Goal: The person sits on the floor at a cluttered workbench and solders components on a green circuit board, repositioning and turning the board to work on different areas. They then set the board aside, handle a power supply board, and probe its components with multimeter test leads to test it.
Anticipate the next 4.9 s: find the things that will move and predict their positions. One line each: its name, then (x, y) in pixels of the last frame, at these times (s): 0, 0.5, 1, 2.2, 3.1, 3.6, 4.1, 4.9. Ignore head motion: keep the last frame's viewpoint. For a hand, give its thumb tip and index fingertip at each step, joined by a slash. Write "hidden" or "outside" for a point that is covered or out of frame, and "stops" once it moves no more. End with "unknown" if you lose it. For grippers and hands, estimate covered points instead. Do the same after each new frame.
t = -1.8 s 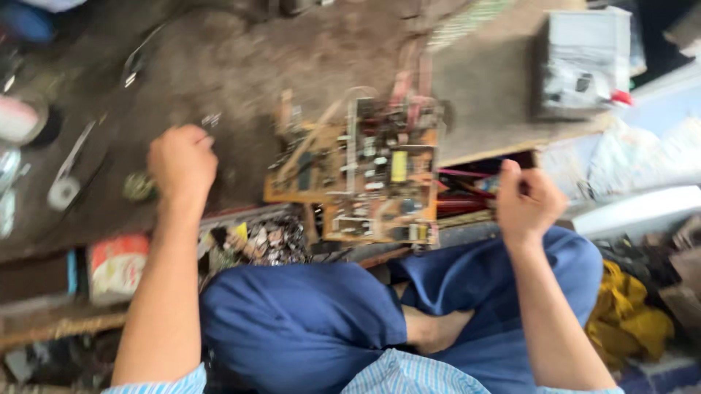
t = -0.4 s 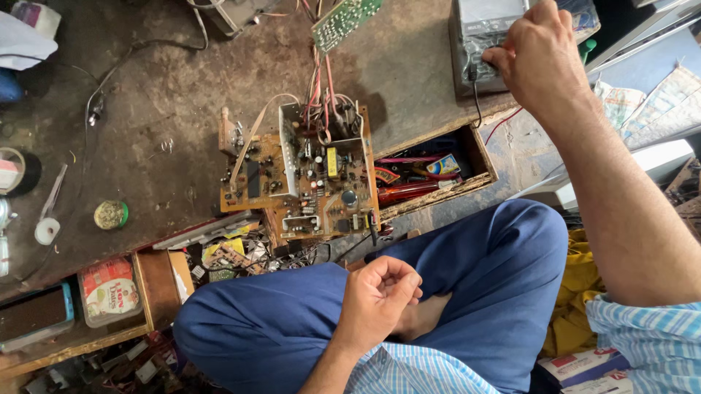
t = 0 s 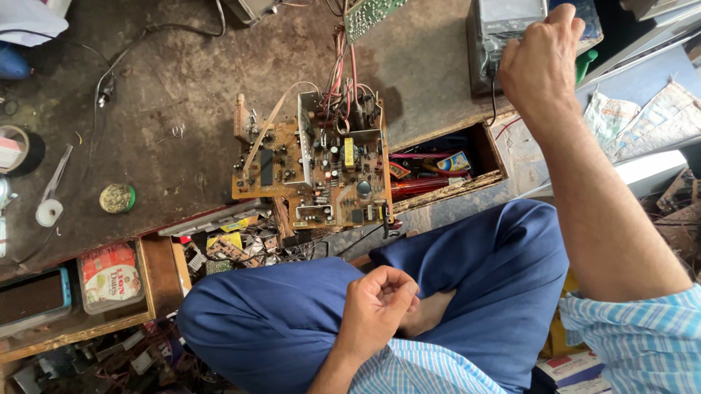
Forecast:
test probe with black lead: hidden hidden hidden hidden (480, 281) (475, 199) (457, 183) hidden
test probe with red lead: hidden hidden hidden hidden hidden (513, 210) (565, 184) (504, 230)
left hand: (413, 286)/(412, 290) (439, 256)/(437, 257) (450, 118)/(445, 121) (563, 252)/(551, 219) (492, 288)/(477, 288) (477, 209)/(478, 194) (465, 193)/(461, 184) (494, 214)/(495, 209)
right hand: (522, 49)/(531, 56) (499, 110)/(580, 77) (481, 129)/(488, 127) (669, 142)/(664, 153) (546, 239)/(561, 192) (513, 222)/(493, 213) (564, 190)/(544, 169) (518, 261)/(480, 219)

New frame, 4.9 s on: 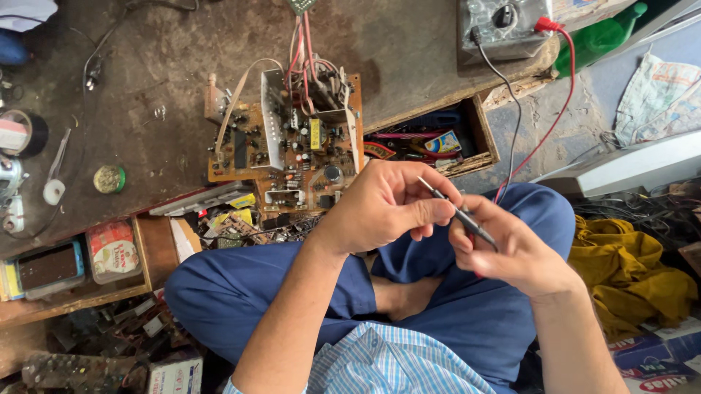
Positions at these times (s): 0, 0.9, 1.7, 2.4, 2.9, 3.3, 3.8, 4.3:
test probe with black lead: hidden hidden (468, 208) (415, 227) (413, 223) (412, 224) hidden hidden
test probe with red lead: (469, 223) (533, 183) (482, 198) (433, 214) (429, 213) (426, 215) (452, 206) (431, 216)
left hand: (447, 208)/(453, 201) (429, 93)/(425, 91) (425, 181)/(423, 180) (393, 197)/(390, 181) (399, 203)/(388, 177) (405, 206)/(385, 179) (394, 204)/(373, 182) (399, 208)/(379, 186)
right hand: (475, 259)/(448, 209) (529, 200)/(514, 190) (471, 214)/(475, 212) (421, 230)/(421, 233) (417, 228)/(415, 231) (414, 230)/(414, 229) (458, 212)/(456, 199) (426, 222)/(433, 209)

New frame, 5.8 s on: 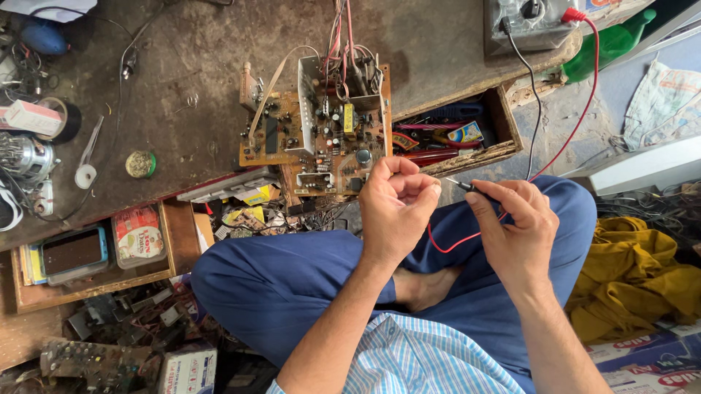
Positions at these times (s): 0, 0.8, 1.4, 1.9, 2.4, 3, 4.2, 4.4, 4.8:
left hand: (435, 184)/(416, 170) (437, 184)/(419, 170) (441, 185)/(424, 173) (442, 185)/(423, 174) (441, 182)/(419, 172) (445, 182)/(424, 173) (446, 180)/(429, 169) stops

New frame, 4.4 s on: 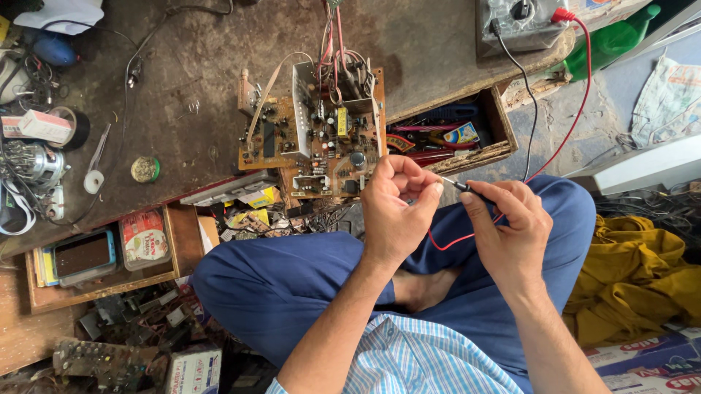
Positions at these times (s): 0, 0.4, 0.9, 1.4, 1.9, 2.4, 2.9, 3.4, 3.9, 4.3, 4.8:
brown power supply circuit board: (314, 132) (314, 132) (314, 132) (314, 132) (314, 132) (314, 132) (314, 132) (314, 132) (314, 132) (314, 132) (347, 150)
test probe with black lead: hidden hidden hidden hidden hidden hidden hidden hidden hidden (421, 159) (472, 142)
test probe with red lead: (469, 190) (466, 191) (466, 192) (467, 193) (448, 245) hidden hidden hidden hidden (406, 170) (464, 147)
tiny component with wire legs: (441, 180) (441, 181) (443, 182) (446, 185) (329, 156) (243, 134) (177, 118) stops
left hand: (436, 183)/(419, 172) (438, 185)/(420, 173) (440, 185)/(423, 174) (442, 188)/(425, 178) (452, 178)/(432, 171) (187, 138)/(174, 141) (184, 139)/(169, 130) (187, 138)/(171, 129) (199, 142)/(189, 138) (236, 161)/(238, 153) (286, 210)/(286, 196)
right hand: (465, 194)/(474, 184) (463, 197)/(470, 185) (463, 198)/(470, 186) (462, 200)/(471, 188) (447, 249)/(441, 238) (522, 201)/(523, 196) (521, 187)/(522, 184) (519, 184)/(519, 182) (517, 182)/(516, 179) (406, 174)/(405, 179) (474, 152)/(466, 161)

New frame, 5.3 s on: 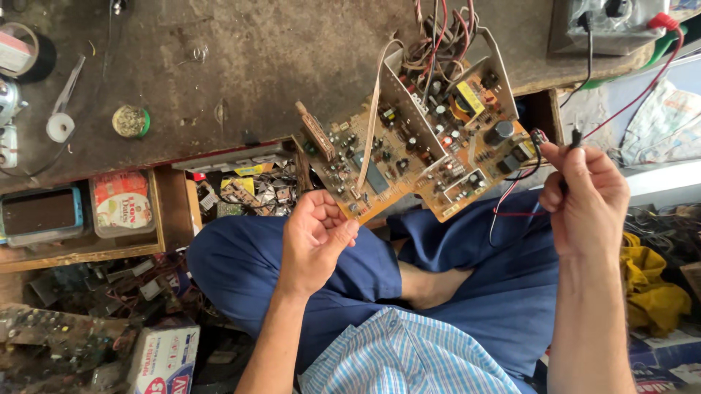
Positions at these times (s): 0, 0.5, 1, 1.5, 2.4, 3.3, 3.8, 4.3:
brown power supply circuit board: (414, 142) (407, 128) stops
test probe with black lead: (566, 155) (599, 162) (405, 233) (352, 267) (348, 113) (367, 101) (400, 83) (401, 78)
test probe with red lead: (574, 148) (576, 168) (456, 228) (615, 288) (591, 172) (506, 173) (466, 175) (460, 168)
left hand: (352, 224)/(341, 201) (319, 189)/(304, 169) (416, 277)/(420, 245) (354, 246)/(343, 246) (369, 110)/(361, 87) (384, 97)/(379, 82) (410, 88)/(406, 70) (400, 85)/(401, 69)
right hand: (580, 149)/(569, 156) (574, 182)/(569, 172) (436, 258)/(428, 237) (554, 275)/(562, 244) (602, 203)/(600, 182) (513, 183)/(516, 180) (471, 187)/(477, 176) (469, 180)/(472, 170)

